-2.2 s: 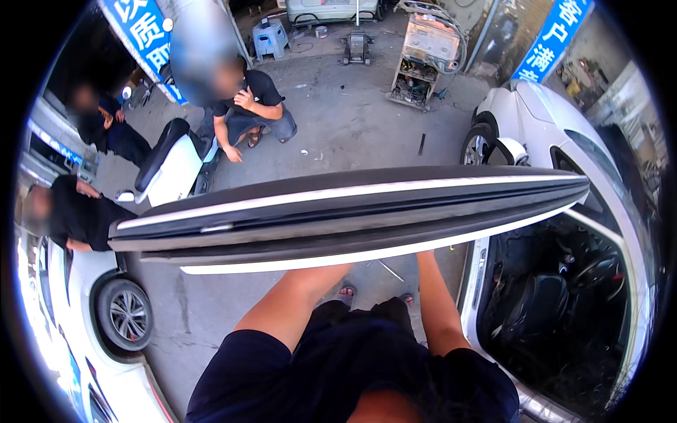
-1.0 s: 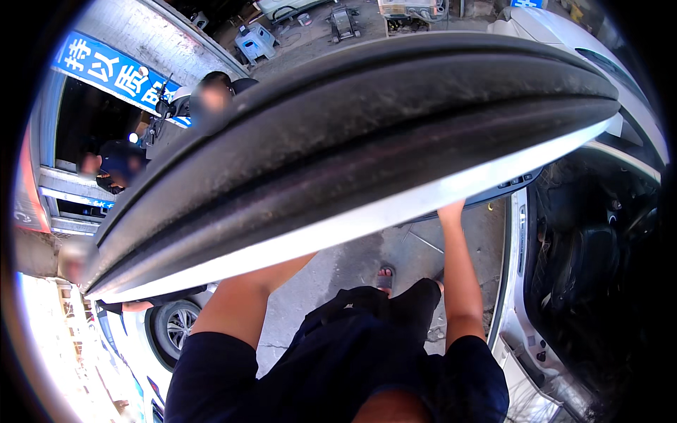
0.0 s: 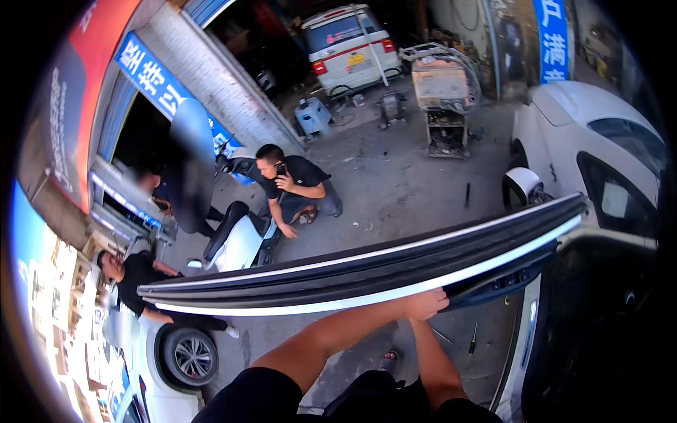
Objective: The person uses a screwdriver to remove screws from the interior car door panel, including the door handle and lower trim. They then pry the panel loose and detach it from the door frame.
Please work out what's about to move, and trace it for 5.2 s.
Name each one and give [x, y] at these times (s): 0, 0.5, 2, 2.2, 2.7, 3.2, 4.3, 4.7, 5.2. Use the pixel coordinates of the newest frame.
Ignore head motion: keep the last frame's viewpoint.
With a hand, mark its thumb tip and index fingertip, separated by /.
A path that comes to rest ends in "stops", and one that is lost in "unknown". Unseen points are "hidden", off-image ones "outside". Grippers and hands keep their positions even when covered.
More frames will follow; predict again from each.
white car door with black interior panel: [397, 275] [439, 253] [421, 273] [407, 269] [392, 284] [406, 261] [402, 255] [417, 261] [400, 281]
left hand: [437, 312]/[440, 305] [422, 313]/[435, 304] [427, 314]/[433, 300] [429, 316]/[434, 301] [446, 310]/[442, 301] [451, 302]/[444, 295] [458, 277]/[450, 290] [455, 273]/[452, 291] [400, 293]/[409, 280]
right hand: [419, 288]/[422, 291] [409, 283]/[412, 286] [402, 284]/[408, 284] [415, 284]/[420, 283] [412, 289]/[417, 285] [419, 291]/[422, 286] [431, 302]/[433, 293] [433, 302]/[436, 286] [432, 301]/[441, 296]

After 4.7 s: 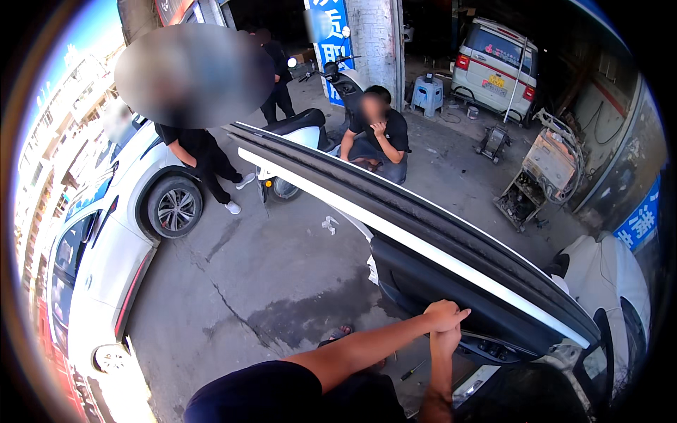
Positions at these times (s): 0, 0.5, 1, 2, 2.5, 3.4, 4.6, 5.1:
white car door with black interior panel: [450, 277] [429, 282] [446, 280] [445, 281] [453, 277] [453, 266] [454, 283] [451, 284]
large green and yellow screwdriver: hidden hidden [440, 317] [446, 315] [454, 318] [455, 321] [445, 313] [448, 318]
left hand: [471, 310]/[454, 321] [421, 292]/[437, 287] [429, 293]/[451, 287] [434, 293]/[455, 286] [437, 297]/[458, 288] [444, 296]/[461, 288] [433, 292]/[454, 285] [433, 292]/[452, 285]
right hand: [433, 318]/[445, 307] [434, 317]/[443, 318] [441, 320]/[449, 316] [449, 315]/[456, 315] [459, 319]/[464, 317] [460, 314]/[467, 315] [448, 314]/[456, 310] [456, 320]/[464, 319]

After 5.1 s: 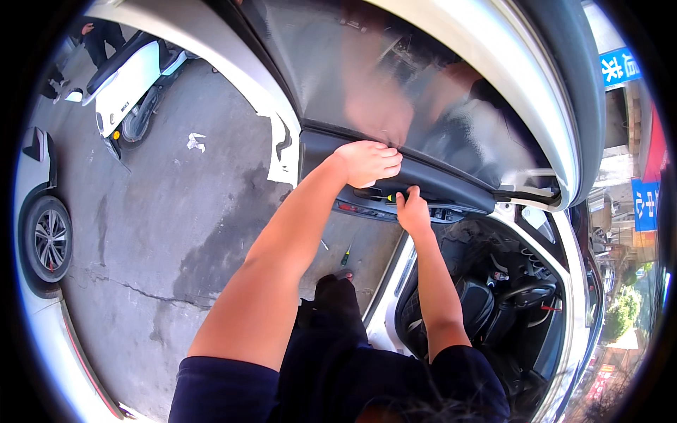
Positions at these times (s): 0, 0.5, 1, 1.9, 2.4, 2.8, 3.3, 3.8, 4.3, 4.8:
right hand: [399, 197]/[406, 194] [388, 193]/[397, 190] [390, 192]/[399, 188] [393, 196]/[402, 193] [390, 192]/[398, 189] [386, 190]/[398, 191] [389, 205]/[395, 192] [395, 206]/[403, 196] [392, 197]/[400, 192] [393, 203]/[403, 196]

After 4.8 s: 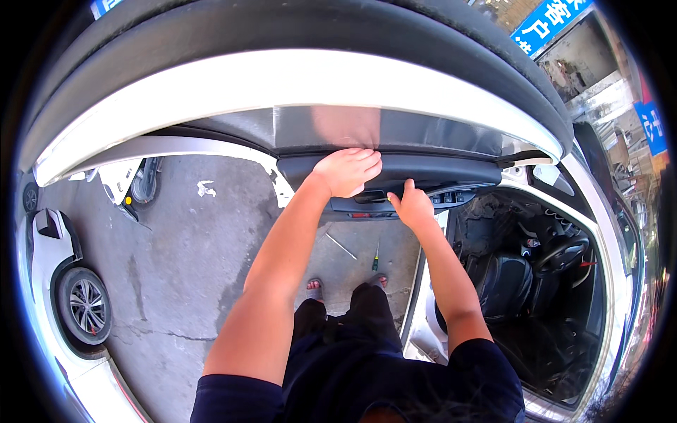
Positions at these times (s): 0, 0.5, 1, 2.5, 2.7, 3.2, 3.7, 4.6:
white car door with black interior panel: [381, 164] [381, 166] [382, 165] [379, 165] [382, 167] [373, 162] [384, 164] [472, 191]
large green and yellow screwdriver: [389, 199] [391, 202] [376, 190] [388, 197] [389, 198] [410, 200] [473, 276] [497, 312]
left hand: [363, 180]/[378, 163] [362, 181]/[377, 163] [362, 181]/[377, 163] [361, 180]/[376, 163] [362, 180]/[377, 162] [364, 183]/[377, 165] [356, 175]/[372, 160] [462, 281]/[459, 277]
right hand: [397, 200]/[405, 191] [393, 198]/[404, 194] [371, 199]/[393, 184] [392, 193]/[398, 188] [395, 197]/[401, 190] [430, 202]/[434, 197] [489, 288]/[486, 287] [495, 322]/[491, 321]

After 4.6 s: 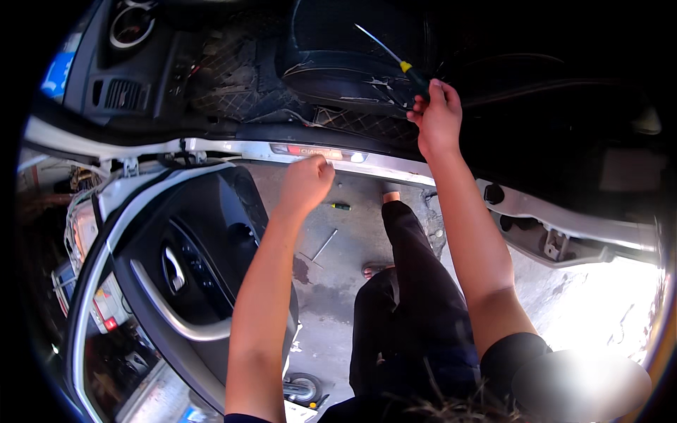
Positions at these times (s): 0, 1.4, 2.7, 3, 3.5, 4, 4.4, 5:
white car door with black interior panel: [164, 291] [164, 291] [164, 291] [164, 291] [164, 291] [164, 291] [164, 291] [202, 345]
large green and yellow screwdriver: [405, 67] outside [405, 75] [392, 222] [348, 280] [361, 271] [273, 397] [222, 387]
left hand: [328, 168]/[322, 170] [314, 63]/[314, 65] [306, 57]/[314, 68] [297, 300]/[297, 302] [241, 371]/[231, 368] [223, 352]/[202, 351] [243, 384]/[262, 391] [228, 386]/[239, 395]
right hand: [432, 78]/[427, 81] outside [427, 99]/[412, 103] [411, 233]/[401, 239] [360, 296]/[363, 287] [367, 289]/[377, 283] [284, 352]/[280, 337] [218, 332]/[215, 323]

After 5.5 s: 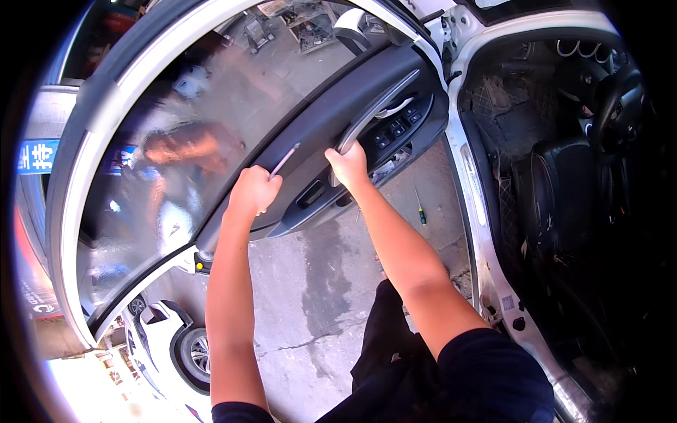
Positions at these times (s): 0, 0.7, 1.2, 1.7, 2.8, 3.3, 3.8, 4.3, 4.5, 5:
white car door with black interior panel: [296, 148] [302, 134] [302, 134] [302, 134] [293, 129] [299, 106] [290, 96] [291, 109] [302, 103] [313, 120]
large green and yellow screwdriver: [269, 180] [381, 246] [393, 212] [391, 229] [395, 235] [386, 236] [400, 235] [431, 224] [448, 194] [494, 149]
left hand: [275, 180]/[266, 198] [385, 234]/[382, 236] [393, 208]/[387, 202] [335, 193]/[324, 173] [333, 143]/[346, 147] [340, 151]/[337, 150] [336, 144]/[323, 138] [353, 110]/[353, 96] [351, 119]/[353, 103] [384, 97]/[407, 57]
right hand: [327, 150]/[334, 143] [414, 225]/[419, 221] [417, 209]/[418, 209] [389, 222]/[389, 218] [392, 231]/[388, 228] [382, 233]/[377, 230] [398, 240]/[393, 236] [438, 231]/[431, 221] [453, 207]/[448, 192] [520, 159]/[527, 156]

